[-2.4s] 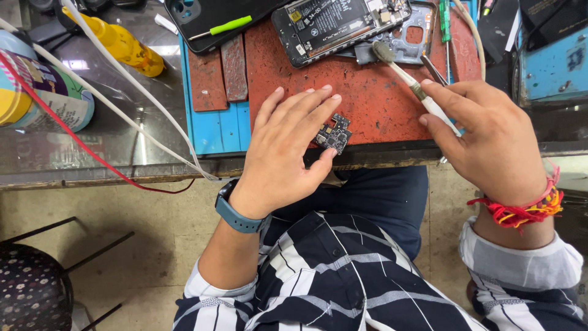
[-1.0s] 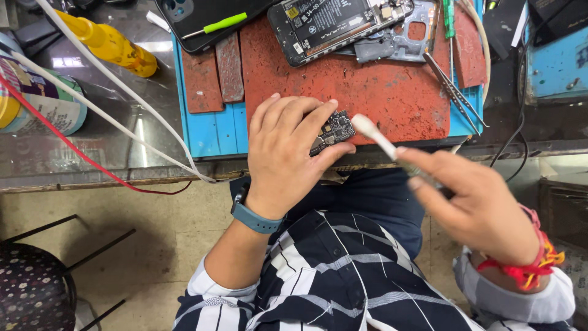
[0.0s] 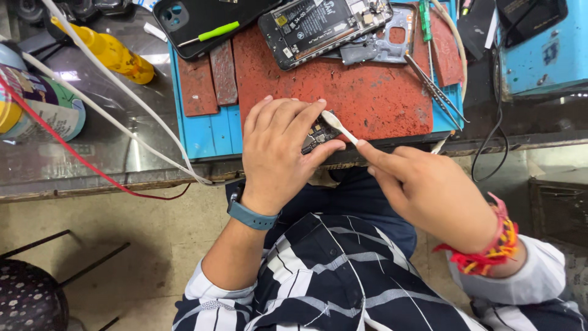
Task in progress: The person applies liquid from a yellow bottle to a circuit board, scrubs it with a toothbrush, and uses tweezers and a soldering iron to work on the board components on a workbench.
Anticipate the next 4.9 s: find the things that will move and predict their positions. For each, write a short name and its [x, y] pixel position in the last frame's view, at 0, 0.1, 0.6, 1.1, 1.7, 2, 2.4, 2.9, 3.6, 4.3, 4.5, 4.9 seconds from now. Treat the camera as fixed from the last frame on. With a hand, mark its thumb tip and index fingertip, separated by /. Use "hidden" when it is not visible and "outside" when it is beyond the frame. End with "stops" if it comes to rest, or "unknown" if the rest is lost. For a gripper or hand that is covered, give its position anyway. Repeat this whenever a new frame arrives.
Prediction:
white toothbrush: [357, 143] [369, 159] [363, 150] [360, 147] [352, 140] [360, 141] [372, 149] [358, 147] [354, 157] [363, 175] [380, 187] [359, 141]
left hand: [341, 145]/[320, 103] [341, 145]/[321, 103] [341, 145]/[321, 106] [339, 145]/[320, 107] [340, 145]/[319, 105] [335, 146]/[322, 104] [319, 160]/[321, 107] [320, 162]/[319, 112] [319, 161]/[319, 114] [320, 161]/[318, 114] [323, 161]/[318, 113] [327, 159]/[321, 123]
right hand: [380, 184]/[364, 152] [386, 189]/[368, 157] [381, 180]/[363, 148] [384, 180]/[365, 149] [376, 175]/[360, 145] [381, 171]/[363, 142] [390, 179]/[373, 147] [376, 181]/[360, 148] [371, 189]/[353, 154] [379, 204]/[360, 171] [403, 215]/[382, 183] [378, 176]/[363, 142]

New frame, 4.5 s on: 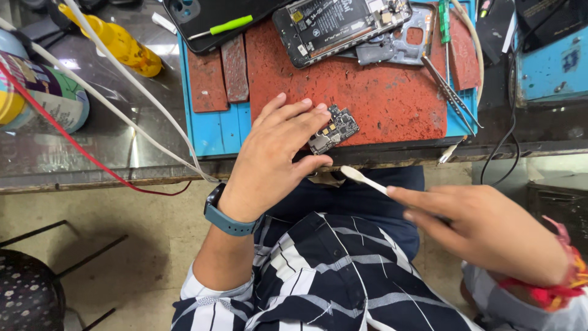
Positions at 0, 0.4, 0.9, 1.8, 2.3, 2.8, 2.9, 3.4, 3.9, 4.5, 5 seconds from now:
white toothbrush: [387, 191] [367, 143] [377, 151] [358, 131] [365, 144] [356, 135] [356, 138] [367, 146] [353, 133] [369, 147] [377, 148]
left hand: [329, 164]/[327, 114] [333, 161]/[329, 125] [333, 160]/[329, 126] [330, 158]/[328, 128] [331, 157]/[328, 130] [329, 156]/[326, 119] [328, 155]/[324, 107] [331, 156]/[324, 91] [331, 157]/[324, 93] [330, 156]/[326, 98] [328, 154]/[325, 109]
right hand: [409, 221]/[389, 187] [386, 181]/[372, 146] [392, 183]/[378, 148] [380, 169]/[366, 135] [380, 175]/[366, 141] [376, 169]/[360, 134] [379, 172]/[364, 139] [381, 176]/[366, 142] [373, 168]/[358, 133] [389, 178]/[372, 146] [395, 177]/[378, 145]

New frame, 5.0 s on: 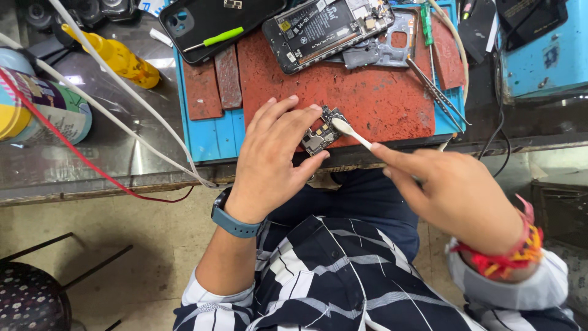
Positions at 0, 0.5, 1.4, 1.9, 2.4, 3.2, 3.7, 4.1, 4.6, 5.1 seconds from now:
white toothbrush: [371, 147] [364, 135] [366, 132] [390, 112] [397, 89] stops
curved metal tweezers: [435, 91] [435, 91] [435, 91] [435, 91] [435, 91] [433, 92] [450, 74] [514, 114] [453, 153] [407, 159]
small black circuit board: [323, 131] [324, 131] [324, 128] [326, 127] [328, 124] [328, 125] [328, 124] [328, 120] [337, 116] [331, 118]
left hand: [322, 154]/[318, 110] [322, 154]/[318, 126] [321, 154]/[318, 126] [324, 152]/[318, 128] [328, 156]/[316, 129] [328, 158]/[316, 129] [328, 155]/[316, 128] [330, 150]/[316, 118] [332, 150]/[324, 121] [330, 152]/[318, 121]
right hand: [388, 174]/[370, 143] [382, 166]/[367, 136] [383, 162]/[371, 131] [406, 143]/[392, 109] [410, 110]/[405, 79] [447, 102]/[457, 74] [465, 96]/[470, 74] [529, 119]/[534, 101] [450, 163]/[466, 142] [386, 156]/[415, 155]

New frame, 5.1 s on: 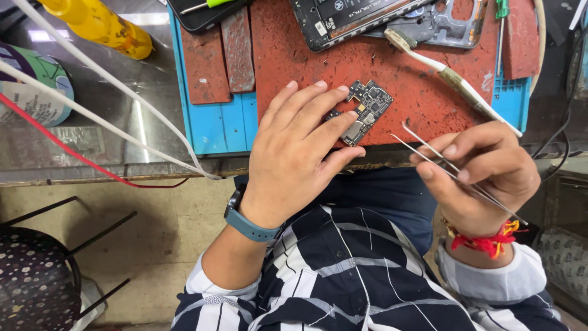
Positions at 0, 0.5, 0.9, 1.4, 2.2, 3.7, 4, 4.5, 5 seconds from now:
curved metal tweezers: [459, 177] [445, 174] [433, 176] [424, 178] stops
right hand: [426, 163]/[464, 167] [406, 158]/[439, 166] [393, 159]/[421, 167] [385, 160]/[410, 168] [383, 161]/[410, 170] [386, 159]/[410, 166] [383, 160]/[406, 167] stops

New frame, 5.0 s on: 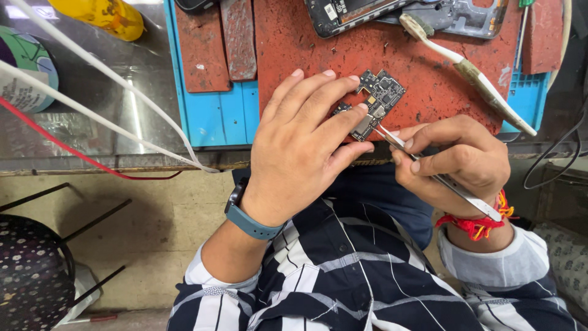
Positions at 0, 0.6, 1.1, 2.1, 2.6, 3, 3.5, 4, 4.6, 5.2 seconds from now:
curved metal tweezers: [439, 175] [439, 175] [439, 174] [550, 49] [543, 42] stops
green soldering iron: hidden hidden hidden hidden hidden hidden hidden [361, 65] [330, 62] [326, 62]
small black circuit board: [376, 105] [376, 105] [376, 104] [377, 105] [374, 106] [375, 109] [374, 109] [368, 117] [365, 123] [365, 124]
right hand: [392, 152]/[417, 162] [392, 151]/[417, 161] [392, 151]/[417, 161] outside/[577, 43] outside outside [498, 71]/[518, 74] [370, 73]/[396, 59] [336, 68]/[355, 58] [332, 69]/[353, 58]

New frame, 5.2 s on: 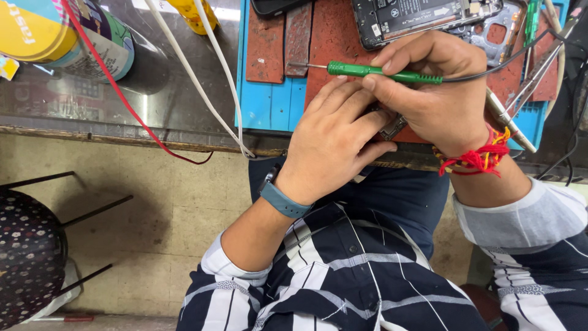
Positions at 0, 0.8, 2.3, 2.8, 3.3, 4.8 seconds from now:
green soldering iron: [369, 72] [380, 69] [483, 164] [487, 152] [485, 155] [472, 156]
left hand: [392, 148]/[387, 116] [392, 149]/[389, 114] [385, 151]/[378, 121] stops
right hand: [373, 78]/[392, 70] [383, 75]/[403, 69] [449, 166]/[482, 162] [467, 158]/[500, 139] [468, 159]/[501, 144] [447, 154]/[480, 144]

